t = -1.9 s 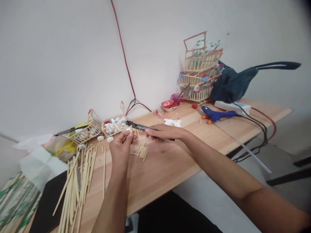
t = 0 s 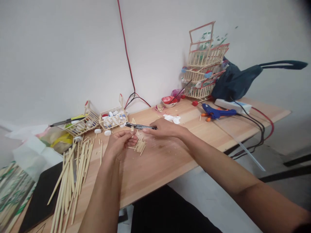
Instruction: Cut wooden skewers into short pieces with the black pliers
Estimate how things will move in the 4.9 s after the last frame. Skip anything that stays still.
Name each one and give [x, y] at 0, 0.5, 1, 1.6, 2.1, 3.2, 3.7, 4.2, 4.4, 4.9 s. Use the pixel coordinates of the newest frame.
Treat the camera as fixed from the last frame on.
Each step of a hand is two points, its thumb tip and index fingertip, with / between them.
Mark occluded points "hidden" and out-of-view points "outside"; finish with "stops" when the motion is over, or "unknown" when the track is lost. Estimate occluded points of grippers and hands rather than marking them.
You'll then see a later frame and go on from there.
black pliers: [140, 127] [139, 127] [150, 127] [150, 115] hidden [186, 114] [179, 119] [185, 113] [180, 114] [180, 118]
short wooden skewer pieces: [133, 128] [130, 128] [140, 128] [134, 135] hidden hidden hidden hidden hidden hidden
left hand: [135, 133]/[135, 134] [134, 131]/[132, 134] [143, 131]/[142, 133] [134, 138]/[134, 139] [129, 136]/[130, 140] [129, 134]/[129, 138] stops
right hand: [143, 131]/[156, 135] [140, 131]/[151, 136] [152, 131]/[163, 136] [151, 114]/[153, 126] unknown

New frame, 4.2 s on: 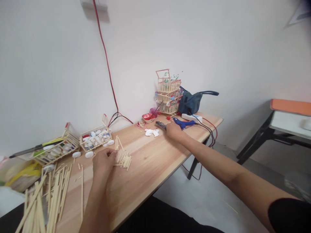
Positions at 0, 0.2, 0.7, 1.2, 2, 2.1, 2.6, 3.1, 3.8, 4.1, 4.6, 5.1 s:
black pliers: [162, 126] [159, 127] [159, 131] [159, 129] [159, 127] [158, 128] [150, 125] [121, 133] [127, 130] [129, 128] [130, 127] [126, 128]
short wooden skewer pieces: hidden hidden hidden hidden hidden hidden [121, 147] [117, 146] [127, 147] [127, 143] stops
left hand: [115, 150]/[116, 155] [116, 151]/[116, 155] [116, 150]/[117, 154] [116, 150]/[117, 154] [117, 151]/[118, 155] [117, 151]/[118, 154] [123, 146]/[123, 146] [120, 144]/[118, 145] [129, 147]/[129, 148] [129, 147]/[129, 146] stops
right hand: [169, 129]/[168, 128] [166, 131]/[167, 129] [166, 136]/[167, 133] unknown

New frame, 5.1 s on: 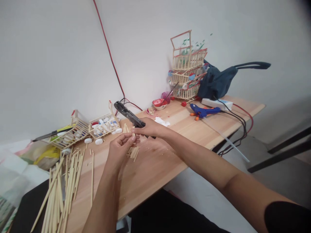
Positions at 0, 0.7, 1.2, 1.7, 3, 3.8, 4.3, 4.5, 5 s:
black pliers: [131, 116] [134, 123] [132, 128] [131, 129] [129, 132] [130, 132] [131, 132] [129, 132] [127, 130]
short wooden skewer pieces: [134, 136] [124, 131] [122, 132] [122, 133] [121, 135] [122, 136] [122, 137] [120, 136] [119, 134]
left hand: [136, 137]/[136, 136] [127, 135]/[128, 136] [124, 135]/[125, 135] [123, 137]/[125, 138] [121, 138]/[124, 140] [121, 140]/[125, 140] [122, 140]/[126, 140] [122, 138]/[124, 139] [121, 136]/[122, 136]
right hand: [132, 131]/[135, 131] [133, 123]/[136, 133] [133, 134]/[143, 138] [132, 137]/[145, 137] [128, 138]/[141, 140] [130, 136]/[144, 140] [131, 136]/[146, 140] [129, 137]/[143, 140] [128, 136]/[140, 138]

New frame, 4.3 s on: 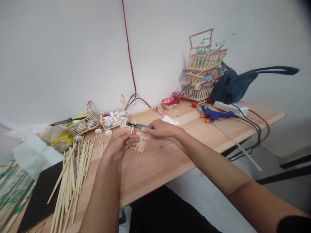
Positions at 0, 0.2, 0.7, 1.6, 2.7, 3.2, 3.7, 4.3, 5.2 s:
black pliers: [140, 126] [139, 126] [137, 124] [143, 123] [152, 115] [152, 115] [151, 116] [152, 115] [156, 113]
short wooden skewer pieces: [132, 130] [130, 128] [129, 126] [133, 125] [147, 128] [145, 128] [145, 133] [145, 132] [132, 136]
left hand: [131, 133]/[135, 133] [132, 131]/[134, 132] [132, 128]/[132, 129] [136, 126]/[136, 128] [148, 132]/[150, 134] [147, 132]/[148, 136] [145, 130]/[147, 137] [146, 134]/[143, 134] [127, 139]/[129, 141]
right hand: [141, 130]/[154, 136] [139, 130]/[151, 135] [138, 129]/[148, 133] [143, 129]/[153, 132] [146, 124]/[149, 128] [145, 124]/[147, 128] [146, 127]/[150, 129] [146, 123]/[149, 126] [148, 118]/[151, 122]

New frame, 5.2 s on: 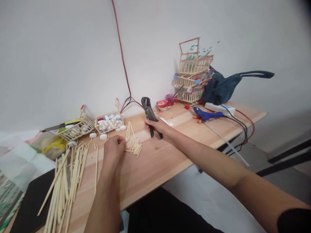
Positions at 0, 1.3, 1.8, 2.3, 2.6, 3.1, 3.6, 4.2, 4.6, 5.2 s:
short wooden skewer pieces: [127, 139] [127, 151] [129, 146] hidden hidden hidden hidden hidden hidden hidden
left hand: [123, 143]/[125, 144] [121, 154]/[123, 154] [124, 150]/[124, 153] [119, 152]/[122, 152] [119, 152]/[122, 154] [119, 151]/[121, 153] [120, 150]/[121, 153] [121, 149]/[123, 147] [119, 152]/[121, 154] [119, 153]/[121, 152]
right hand: [143, 120]/[146, 124] [146, 116]/[147, 121] stops

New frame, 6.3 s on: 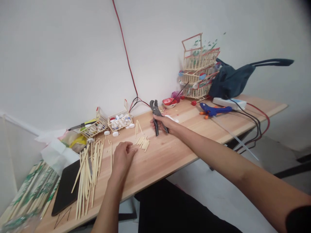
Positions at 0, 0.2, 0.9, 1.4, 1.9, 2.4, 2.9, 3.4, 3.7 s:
left hand: [133, 148]/[132, 146] [131, 148]/[132, 149] [130, 152]/[129, 156] [128, 147]/[130, 149] [126, 146]/[128, 148] [122, 159]/[125, 160] [132, 165]/[135, 157] [141, 174]/[138, 157] [126, 166]/[116, 154]
right hand: [154, 116]/[152, 122] [153, 116]/[152, 122] [153, 116]/[152, 121] [153, 116]/[152, 121] [153, 117]/[151, 122] [153, 117]/[151, 122] [153, 117]/[151, 122] [153, 117]/[152, 122] [157, 111]/[154, 117]

